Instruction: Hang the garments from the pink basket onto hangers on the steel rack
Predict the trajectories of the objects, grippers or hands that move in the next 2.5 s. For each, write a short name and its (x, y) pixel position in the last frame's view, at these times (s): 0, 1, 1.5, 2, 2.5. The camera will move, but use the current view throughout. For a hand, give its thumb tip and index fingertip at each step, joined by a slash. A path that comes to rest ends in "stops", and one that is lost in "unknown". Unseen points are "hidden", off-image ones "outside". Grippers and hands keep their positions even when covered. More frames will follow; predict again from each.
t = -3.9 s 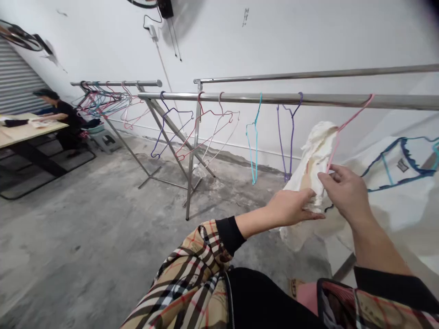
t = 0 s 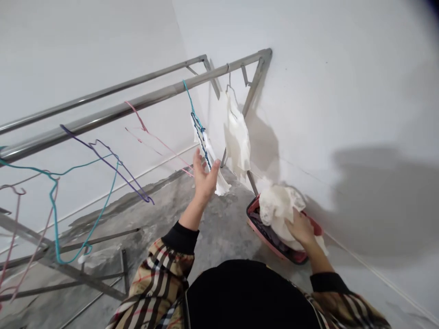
cream garment: (281, 208) (279, 224) stops
white top with blue trim: (208, 155) (206, 167) (209, 172) (208, 179) (243, 240)
left hand: (218, 160)/(199, 147) (211, 167)/(211, 171) (205, 176)/(207, 174) (202, 181)/(208, 178) (254, 226)/(256, 227)
right hand: (286, 217)/(287, 207) (263, 241)/(260, 232) (259, 241)/(256, 232) (256, 242)/(253, 233) (241, 240)/(238, 222)

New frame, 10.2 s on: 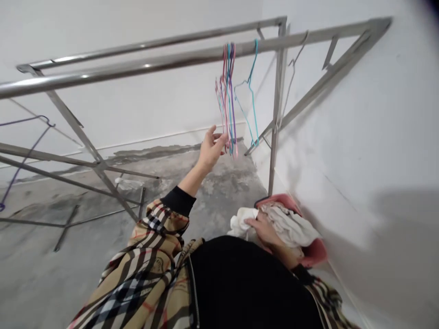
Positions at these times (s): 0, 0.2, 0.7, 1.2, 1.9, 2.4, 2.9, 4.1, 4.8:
off-white sleeveless top: (244, 224) (243, 218) (228, 209) (209, 200) (163, 222) (77, 253) (59, 277) (104, 222) (165, 216)
purple hanger: (24, 151) (24, 151) (24, 151) (24, 151) (24, 151) (24, 151) (28, 164) (170, 219) (195, 206)
pink hanger: (233, 110) (233, 118) stops
bunch of colored hangers: (226, 101) (239, 107) stops
left hand: (226, 137)/(216, 126) (224, 178)/(221, 168) (218, 193)/(221, 190) (186, 190)/(190, 187) (141, 216)/(142, 211) (93, 246)/(93, 250) (47, 260)/(67, 257) (85, 208)/(104, 204) (158, 207)/(167, 203)
right hand: (245, 220)/(244, 221) (243, 211)/(245, 210) (234, 207)/(229, 206) (225, 188)/(215, 184) (166, 195)/(162, 194) (49, 206)/(57, 196) outside (157, 215)/(160, 221) (176, 203)/(178, 210)

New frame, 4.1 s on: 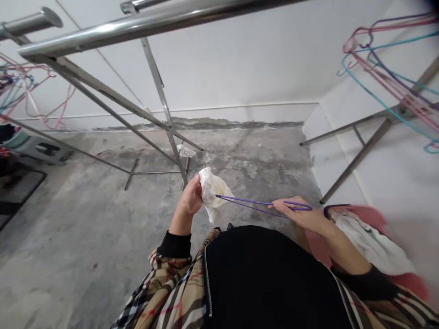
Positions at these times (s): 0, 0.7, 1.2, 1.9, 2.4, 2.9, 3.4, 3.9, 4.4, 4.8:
off-white sleeveless top: (213, 193) (267, 203) (261, 202) (264, 206) (273, 201) (270, 203) (272, 206) (280, 209) (283, 212) (291, 215)
purple hanger: (264, 205) (294, 198) (293, 189) (274, 195) (273, 193) (265, 192) (268, 192) (276, 195) (274, 193) (278, 191)
left hand: (200, 175)/(209, 173) (267, 192)/(274, 189) (275, 190)/(278, 185) (251, 193)/(255, 189) (243, 195)/(247, 191) (243, 197)/(245, 194) (247, 194)/(249, 193) (231, 183)/(231, 182) (254, 188)/(250, 189) (241, 190)/(241, 181)
right hand: (275, 203)/(269, 208) (297, 194)/(291, 201) (292, 207)/(288, 204) (304, 209)/(299, 205) (337, 209)/(333, 202) (338, 219)/(331, 205) (333, 219)/(321, 213) unknown

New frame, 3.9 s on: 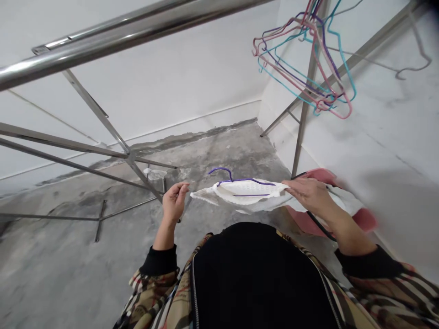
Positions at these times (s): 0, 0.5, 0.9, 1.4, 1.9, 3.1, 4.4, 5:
off-white sleeveless top: (247, 196) (245, 197) (249, 196) (241, 194) (241, 195) (202, 188) (190, 163) (190, 163)
purple hanger: (240, 185) (235, 183) (238, 180) (236, 173) (234, 172) (170, 165) hidden hidden
left hand: (189, 187)/(192, 186) (211, 184)/(210, 186) (203, 191)/(201, 182) (183, 188)/(184, 184) (191, 185)/(193, 179) (203, 179)/(198, 169) unknown

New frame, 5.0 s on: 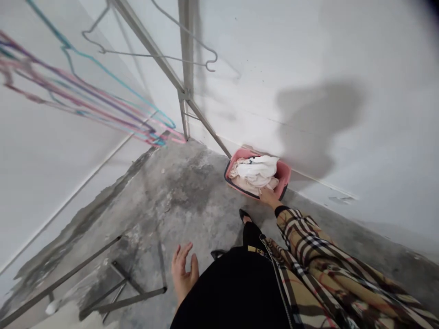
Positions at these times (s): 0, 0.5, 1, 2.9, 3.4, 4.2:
white top with blue trim: (258, 169) (260, 161) (259, 158) (204, 270) (179, 285) outside
left hand: (192, 257)/(190, 246) (213, 228)/(209, 223) (220, 204)/(218, 200) (188, 273)/(167, 240) (174, 255)/(179, 236) (160, 320)/(171, 309)

